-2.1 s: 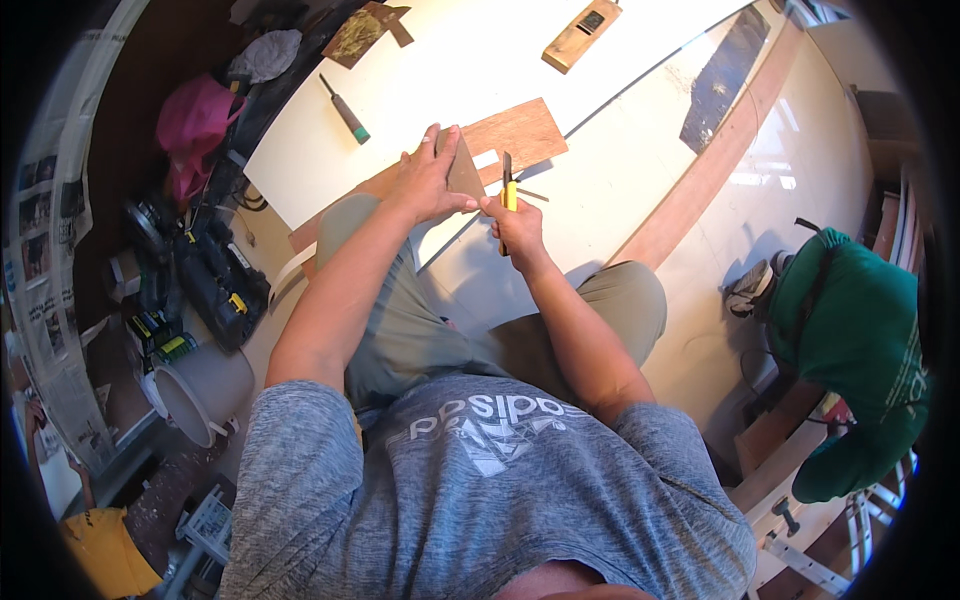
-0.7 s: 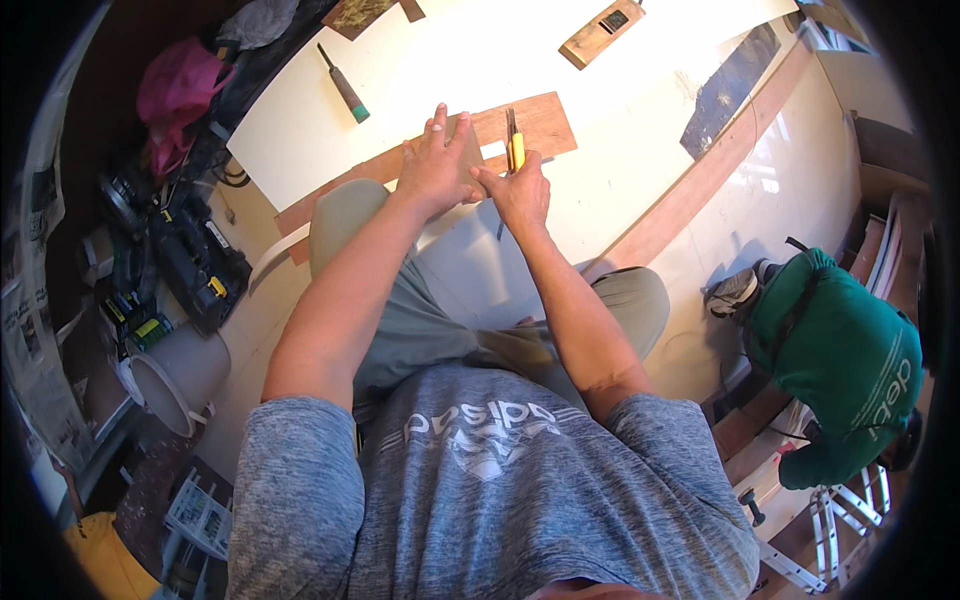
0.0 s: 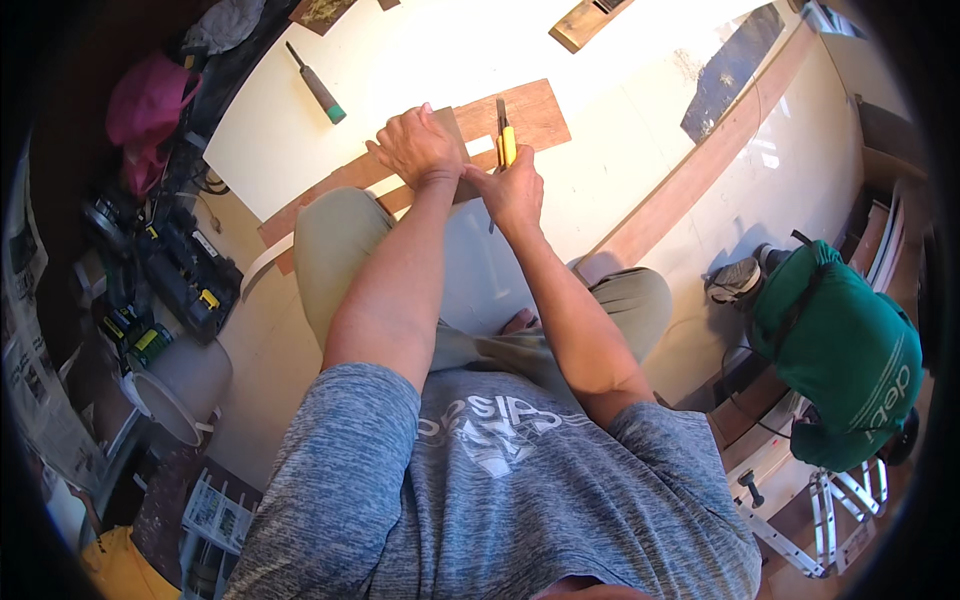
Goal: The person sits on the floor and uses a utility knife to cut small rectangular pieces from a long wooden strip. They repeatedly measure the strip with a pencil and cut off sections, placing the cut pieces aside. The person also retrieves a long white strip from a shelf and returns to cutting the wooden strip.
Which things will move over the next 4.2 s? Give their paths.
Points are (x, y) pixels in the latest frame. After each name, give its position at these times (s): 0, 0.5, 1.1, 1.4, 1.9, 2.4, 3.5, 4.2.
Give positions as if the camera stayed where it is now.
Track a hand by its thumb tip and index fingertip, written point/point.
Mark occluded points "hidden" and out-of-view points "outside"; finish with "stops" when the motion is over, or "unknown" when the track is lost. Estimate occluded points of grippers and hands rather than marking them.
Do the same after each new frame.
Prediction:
yellow utility knife: (507, 141) (516, 176) (508, 174) (507, 173) (497, 174) (479, 170) (483, 168) (493, 191)
dark brown rectangular plate: (453, 144) (460, 153) (457, 152) (458, 151) (464, 154) stops
right hand: (464, 172)/(510, 164) (481, 195)/(496, 192) (479, 191)/(484, 193) (478, 191)/(483, 194) (499, 197)/(509, 162) (495, 209)/(490, 161) (498, 202)/(496, 155) (506, 237)/(505, 187)

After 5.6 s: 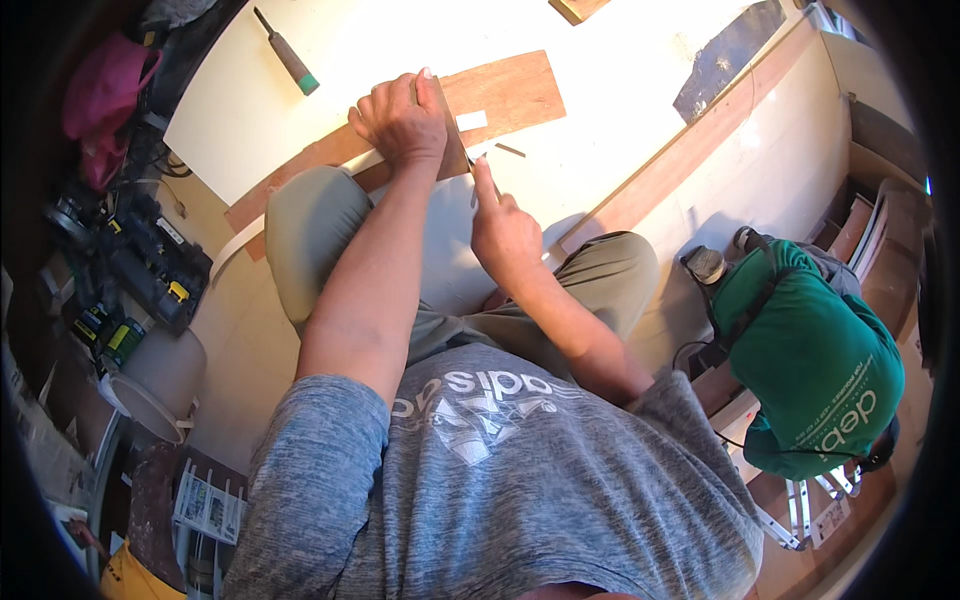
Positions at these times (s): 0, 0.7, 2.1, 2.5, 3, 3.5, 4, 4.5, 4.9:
yellow utility knife: (475, 174) (532, 182) (533, 185) (531, 196) (525, 188) (523, 187) (507, 141) (490, 72) hidden
dark brown rectangular plate: (449, 130) (445, 127) (370, 61) stops
long white edging strip: (252, 228) (252, 228) (253, 228) (254, 237) (254, 228) (255, 271) (185, 224) (184, 411) (250, 395)
left hand: (425, 77)/(414, 82) (419, 68)/(407, 75) (426, 123)/(413, 105) (424, 126)/(415, 113) (427, 131)/(417, 116) (421, 123)/(413, 115) (244, 211)/(232, 172) outside/(213, 569) outside/(282, 589)
right hand: (482, 209)/(482, 158) (521, 196)/(534, 182) (524, 194)/(527, 188) (521, 205)/(522, 198) (517, 201)/(519, 193) (514, 198)/(518, 192) (509, 167)/(525, 132) (504, 99)/(509, 66) (341, 545)/(302, 474)

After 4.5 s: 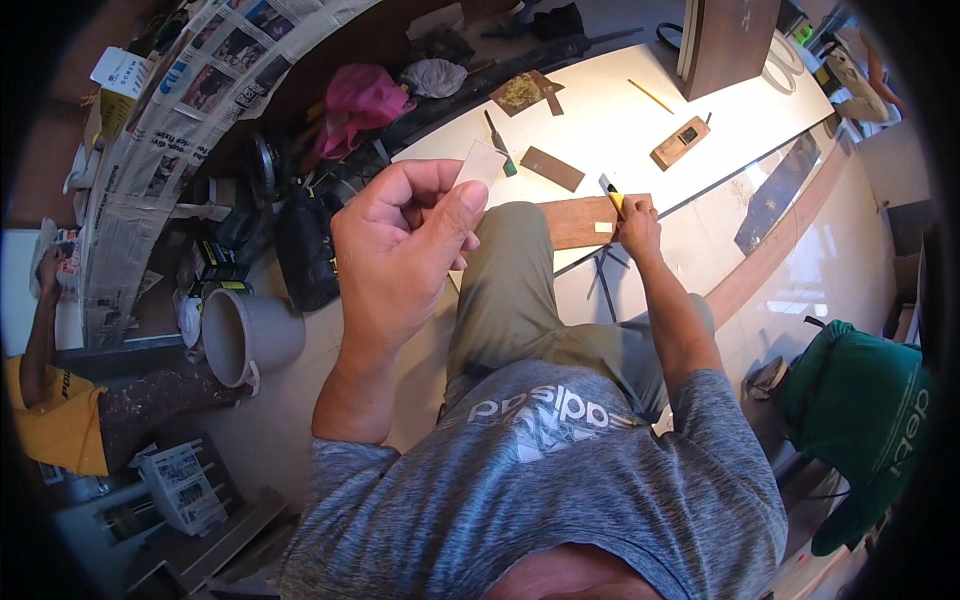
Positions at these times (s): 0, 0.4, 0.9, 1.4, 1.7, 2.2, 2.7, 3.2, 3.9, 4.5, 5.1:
long white edging strip: (475, 174) (491, 215) (515, 233) (532, 263) (533, 319) (522, 337) (522, 327) (507, 388) (381, 589) (191, 574) (173, 583)
left hand: (481, 185)/(469, 177) (506, 236)/(490, 222) (541, 267)/(524, 252) (547, 291)/(537, 279) (540, 328)/(534, 326) (533, 350)/(533, 351) (528, 340)/(530, 344) (515, 399)/(518, 406) outside (172, 598)/(187, 581) (140, 575)/(151, 579)
right hand: (621, 219)/(626, 197) (565, 193)/(551, 186) (560, 203)/(553, 230) (578, 228)/(568, 268) (582, 262)/(579, 294) (617, 268)/(627, 277) (578, 269)/(578, 242) (595, 285)/(606, 268) (687, 507)/(686, 515) (605, 363)/(612, 379) (248, 363)/(265, 353)

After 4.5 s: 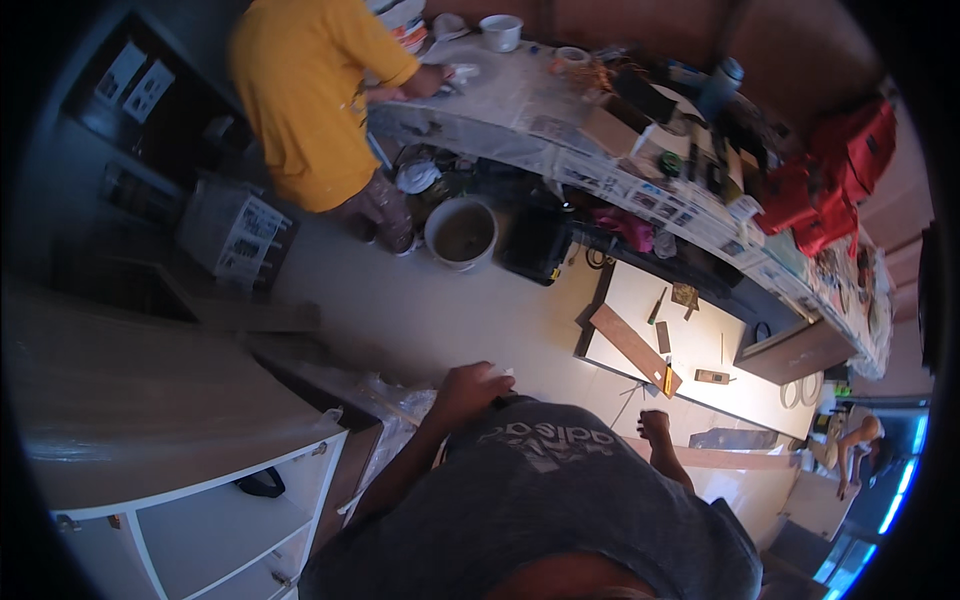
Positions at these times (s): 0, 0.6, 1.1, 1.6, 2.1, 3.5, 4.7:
long white edging strip: (504, 372) (307, 330) (227, 317) (177, 264) (145, 273) (87, 204) (42, 250)
left hand: (506, 380)/(494, 374) (315, 316)/(324, 327) (230, 308)/(235, 311) (169, 259)/(174, 257) (118, 286)/(115, 289) (63, 239)/(64, 237) (37, 289)/(34, 289)
right hand: (641, 413)/(637, 420) (517, 286)/(527, 290) (330, 277)/(337, 278) (243, 273)/(259, 273) (165, 258)/(178, 265) (119, 153)/(122, 152) (49, 231)/(43, 234)

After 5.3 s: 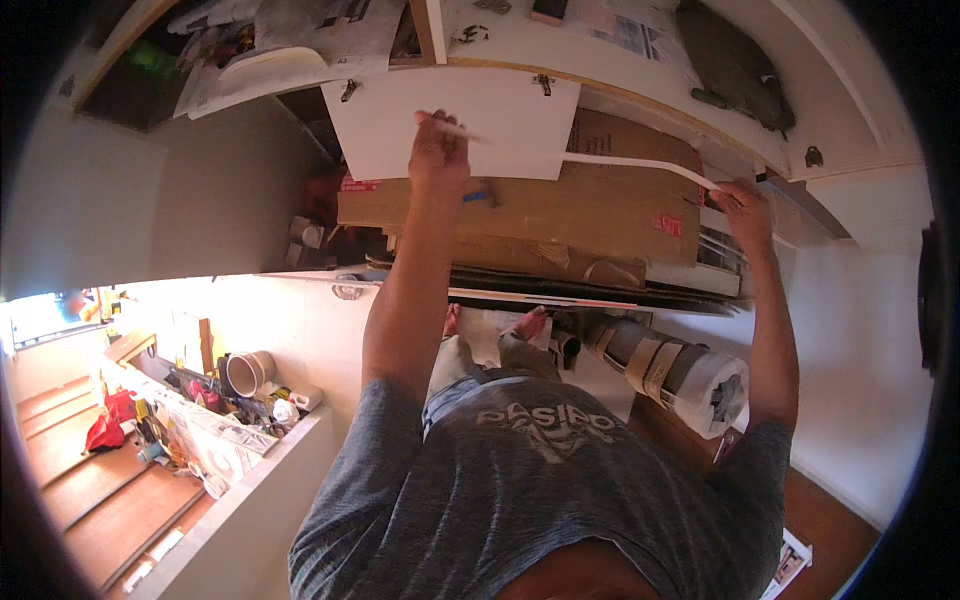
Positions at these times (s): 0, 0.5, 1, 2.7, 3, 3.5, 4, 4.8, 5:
long white edging strip: (585, 157) (600, 97) (602, 88) (606, 92) (629, 99) stops
left hand: (419, 116)/(427, 118) (455, 68)/(451, 68) (453, 64)/(449, 61) (444, 61)/(445, 54) (434, 60)/(436, 59) (422, 58)/(431, 61) (427, 55)/(435, 58) (416, 58)/(419, 61) (410, 59)/(417, 63)
right hand: (712, 194)/(715, 187) (728, 162)/(732, 156) (727, 150)/(733, 147) (722, 136)/(729, 129) (736, 128)/(745, 140) (754, 129)/(758, 155) (770, 169)/(768, 169) (766, 160)/(762, 166) (761, 159)/(757, 163)

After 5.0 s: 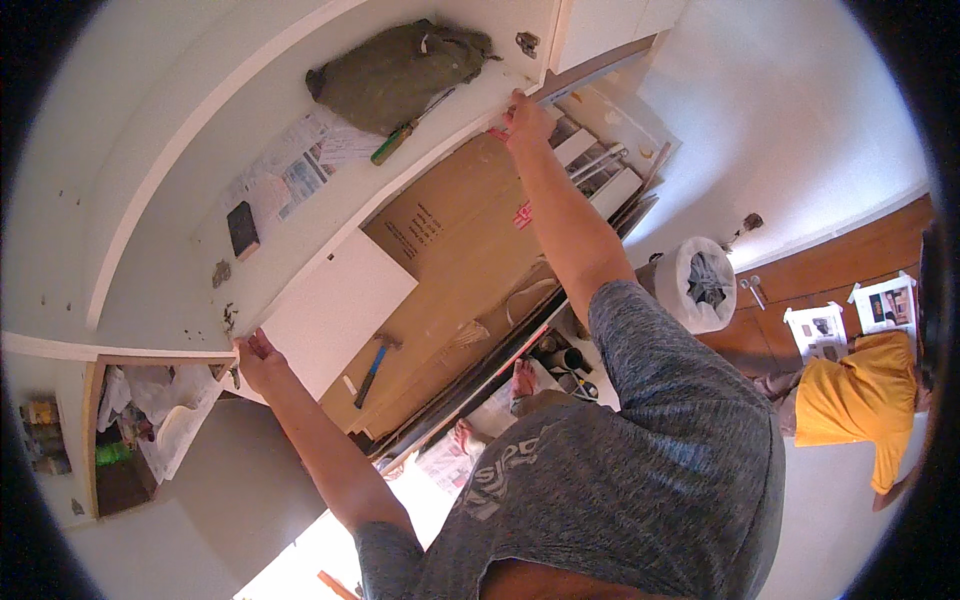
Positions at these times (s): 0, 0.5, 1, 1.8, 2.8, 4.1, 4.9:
long white edging strip: (369, 211) (373, 206) (375, 203) (385, 158) (374, 200) (351, 180) (346, 228)
left hand: (234, 339)/(242, 334) (237, 343)/(242, 337) (256, 330)/(253, 333) (246, 318)/(256, 317) (209, 382)/(212, 380) (180, 385)/(192, 389) (212, 378)/(216, 375)
right hand: (510, 94)/(513, 100) (531, 86)/(531, 94) (557, 77)/(557, 79) (573, 45)/(566, 49) (522, 91)/(517, 95) (511, 86)/(510, 96) (515, 122)/(511, 127)

